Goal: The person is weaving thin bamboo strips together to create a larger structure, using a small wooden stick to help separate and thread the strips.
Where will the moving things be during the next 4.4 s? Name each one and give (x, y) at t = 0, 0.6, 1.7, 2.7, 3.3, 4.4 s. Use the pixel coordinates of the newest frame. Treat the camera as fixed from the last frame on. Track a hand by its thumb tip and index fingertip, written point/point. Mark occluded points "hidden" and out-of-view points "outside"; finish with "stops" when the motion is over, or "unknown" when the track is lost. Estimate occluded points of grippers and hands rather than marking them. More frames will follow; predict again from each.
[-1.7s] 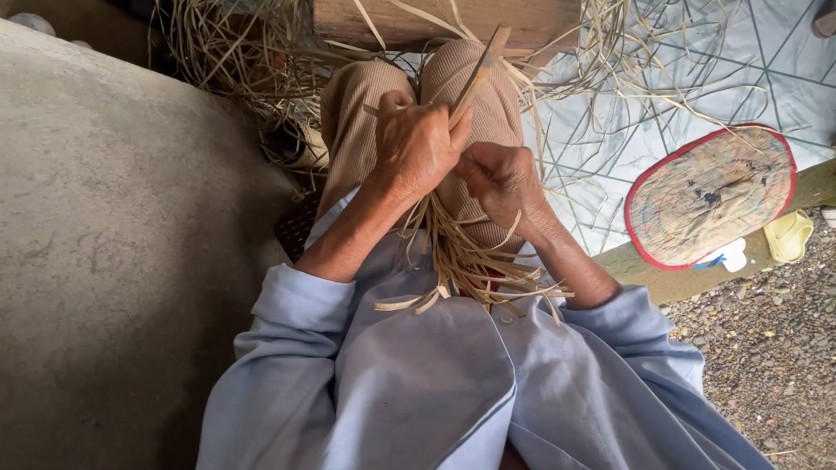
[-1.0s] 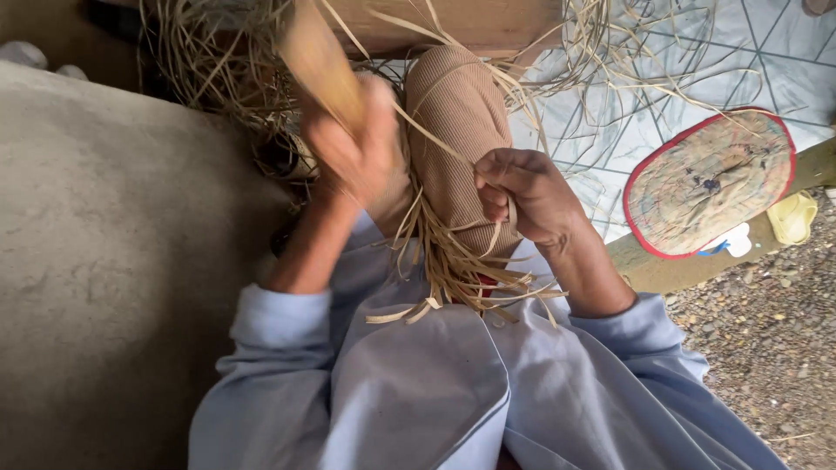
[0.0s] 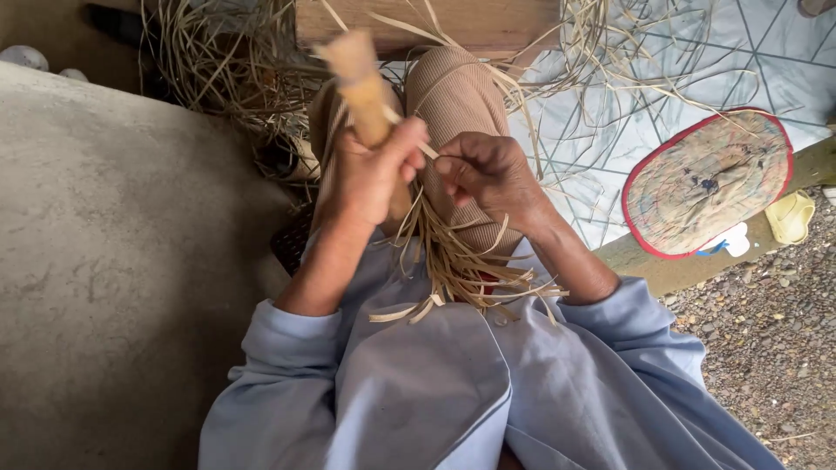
flat wooden stick: (374, 128) (321, 105) (372, 114) (294, 133) (418, 148) (387, 104)
long thin bamboo strips: (408, 131) (403, 124) (421, 130) (388, 152) (352, 143) (404, 157)
left hand: (410, 124)/(413, 138) (349, 104)/(365, 111) (400, 125)/(401, 109) (315, 97)/(306, 120) (438, 154)/(402, 188) (401, 97)/(389, 73)
right hand: (441, 163)/(440, 171) (463, 152)/(462, 160) (469, 167)/(459, 172) (441, 188)/(438, 199) (445, 191)/(447, 209) (463, 195)/(470, 208)

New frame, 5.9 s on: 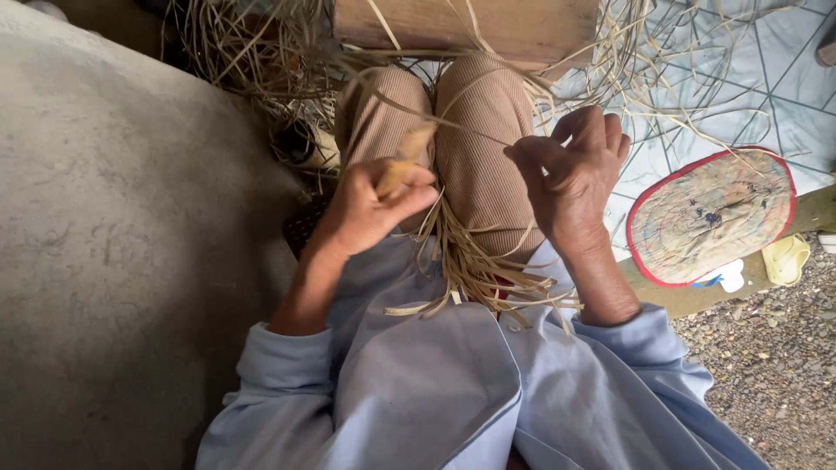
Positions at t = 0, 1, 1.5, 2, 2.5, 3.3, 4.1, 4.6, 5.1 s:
flat wooden stick: (402, 163) (300, 94) (359, 111) (322, 92) (473, 204) (152, 113) (200, 113) (413, 124) (249, 97)
long thin bamboo strips: (418, 114) (328, 77) (418, 115) (418, 110) (484, 112) (371, 89) (362, 120) (447, 79) (400, 106)
left hand: (430, 191)/(428, 176) (338, 71)/(360, 81) (418, 101)/(414, 115) (378, 73)/(381, 76) (510, 203)/(499, 199) (108, 62)/(128, 78) (238, 65)/(216, 81) (409, 114)/(420, 103) (297, 86)/(293, 97)
right hand: (510, 142)/(521, 154) (565, 199)/(570, 189) (481, 177)/(480, 192) (579, 197)/(575, 202) (497, 173)/(491, 159) (661, 134)/(654, 114) (518, 179)/(501, 172) (550, 112)/(532, 106) (531, 119)/(522, 115)

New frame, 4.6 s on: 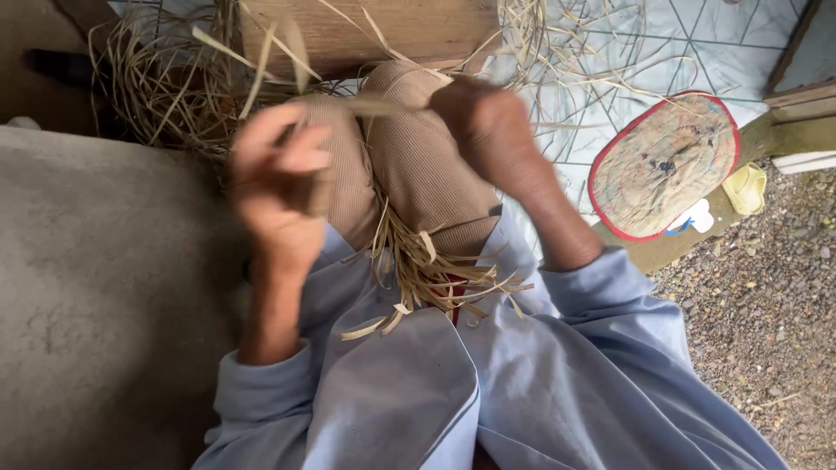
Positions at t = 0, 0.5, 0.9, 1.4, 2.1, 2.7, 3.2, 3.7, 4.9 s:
flat wooden stick: (308, 154) (157, 159) (55, 190) (369, 224) (251, 225) (262, 222) (364, 238) (281, 225) (225, 208)
long thin bamboo strips: (342, 102) (311, 134) (101, 73) (396, 130) (391, 132) (344, 131) (402, 119) (397, 117) (334, 91)
left hand: (300, 146)/(311, 132) (204, 138)/(204, 149) (52, 135)/(78, 156) (409, 205)/(388, 209) (287, 210)/(285, 227) (295, 195)/(292, 215) (385, 219)/(367, 230) (320, 216)/(311, 233) (254, 187)/(262, 206)
right hand: (459, 108)/(440, 106) (442, 119)/(433, 117) (502, 56)/(502, 38) (388, 128)/(379, 145) (489, 11)/(475, 18) (434, 102)/(423, 119) (396, 97)/(380, 117) (469, 9)/(453, 18) (478, 1)/(463, 11)

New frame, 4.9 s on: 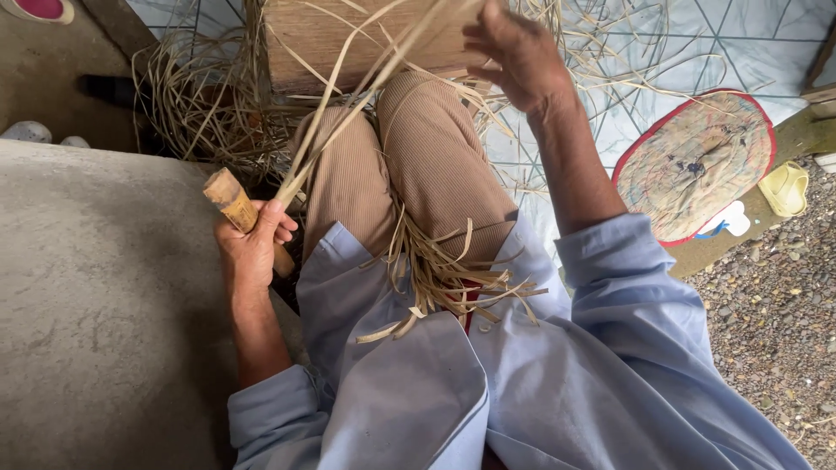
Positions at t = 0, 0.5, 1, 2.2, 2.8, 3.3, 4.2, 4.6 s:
flat wooden stick: (248, 219) (189, 234) (260, 174) (229, 186) (211, 192) (211, 192) (375, 213) (358, 225)
long thin bamboo strips: (350, 107) (240, 116) (260, 82) (212, 80) (191, 89) (192, 87) (409, 112) (413, 97)
left hand: (275, 200)/(283, 217) (180, 212)/(202, 226) (235, 138)/(245, 144) (189, 163)/(210, 170) (169, 171)/(188, 177) (169, 172)/(189, 178) (397, 196)/(396, 200) (384, 210)/(378, 214)
right hand: (486, 17)/(473, 26) (431, 152)/(416, 151) (425, 162)/(415, 158) (425, 161)/(415, 159) (424, 161)/(415, 158) (424, 160)/(414, 158) (381, 171)/(366, 167) (406, 92)/(394, 105)

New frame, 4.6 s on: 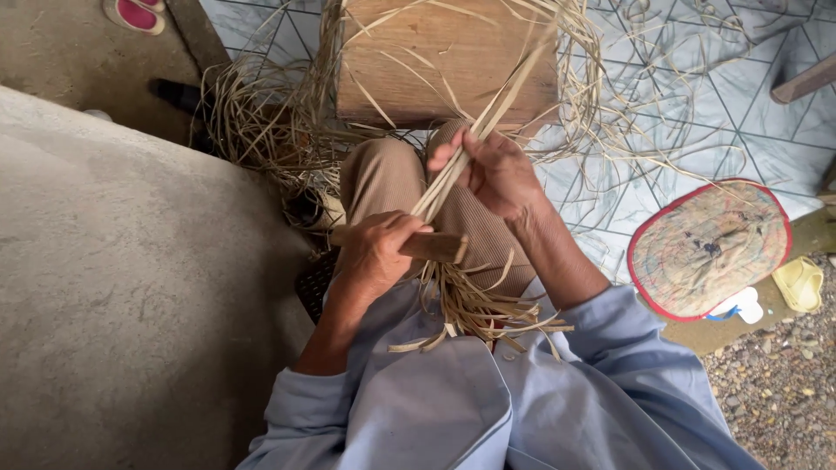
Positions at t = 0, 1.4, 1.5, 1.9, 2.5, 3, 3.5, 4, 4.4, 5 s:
flat wooden stick: (402, 242) (321, 241) (317, 238) (313, 227) (320, 239) (239, 187) (207, 190) (312, 211) (128, 218) (261, 166)
long thin bamboo strips: (473, 137) (462, 162) (464, 161) (398, 161) (425, 187) (393, 156) (443, 199) (382, 205) (322, 136) (384, 163)
left hand: (428, 232)/(422, 234) (349, 238)/(351, 251) (347, 235)/(350, 251) (339, 228)/(344, 244) (344, 224)/(336, 225) (225, 181)/(212, 180) (230, 181)/(196, 173) (355, 190)/(352, 195) (67, 188)/(80, 187) (292, 138)/(299, 146)
right hand: (466, 132)/(454, 141) (575, 81)/(562, 87) (581, 78)/(566, 86) (552, 131)/(555, 121) (477, 154)/(475, 155) (508, 139)/(511, 132) (552, 131)/(537, 149) (445, 219)/(440, 221) (533, 153)/(532, 170) (481, 189)/(478, 192)

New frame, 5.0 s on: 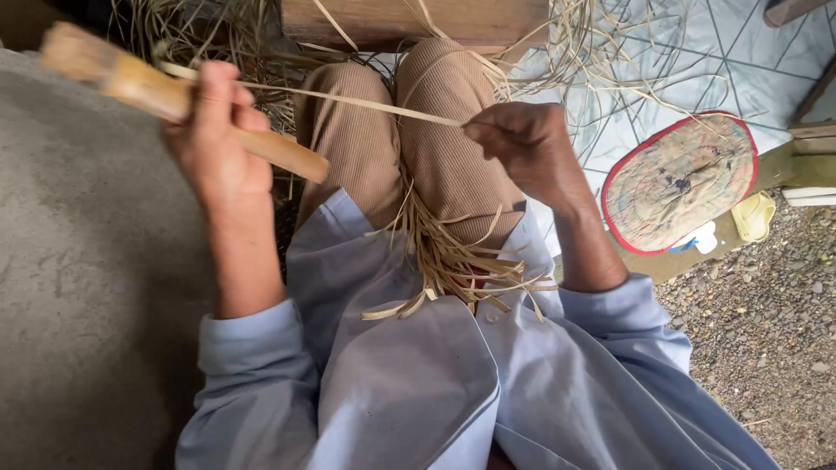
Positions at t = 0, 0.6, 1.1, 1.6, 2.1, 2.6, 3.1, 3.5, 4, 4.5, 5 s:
flat wooden stick: (186, 104) (360, 97) (417, 47) (448, 24) (298, 75) (274, 116) (328, 111) (420, 94) (366, 101) (342, 99) (327, 140)
long thin bamboo strips: (346, 101) (381, 143) (385, 143) (358, 78) hidden hidden hidden hidden hidden hidden hidden
single thin bamboo strip: hidden hidden hidden hidden hidden hidden hidden hidden (439, 73) (409, 89) (377, 140)
left hand: (223, 66)/(234, 78) (375, 90)/(364, 83) (428, 34)/(447, 28) (459, 7)/(464, 25) (312, 62)/(297, 91) (304, 116)/(298, 97) (352, 126)/(351, 121) (453, 91)/(438, 91) (387, 101)/(388, 100) (366, 109)/(355, 119) (348, 128)/(346, 137)
right hand: (464, 134)/(460, 137) (439, 189)/(458, 204) (428, 217)/(427, 223) (441, 197)/(443, 202) (405, 171)/(403, 146) (397, 209)/(398, 207) (410, 204)/(408, 198) (413, 207)/(412, 206) (412, 208)/(409, 211) (403, 200)/(405, 200) (407, 153)/(405, 150)

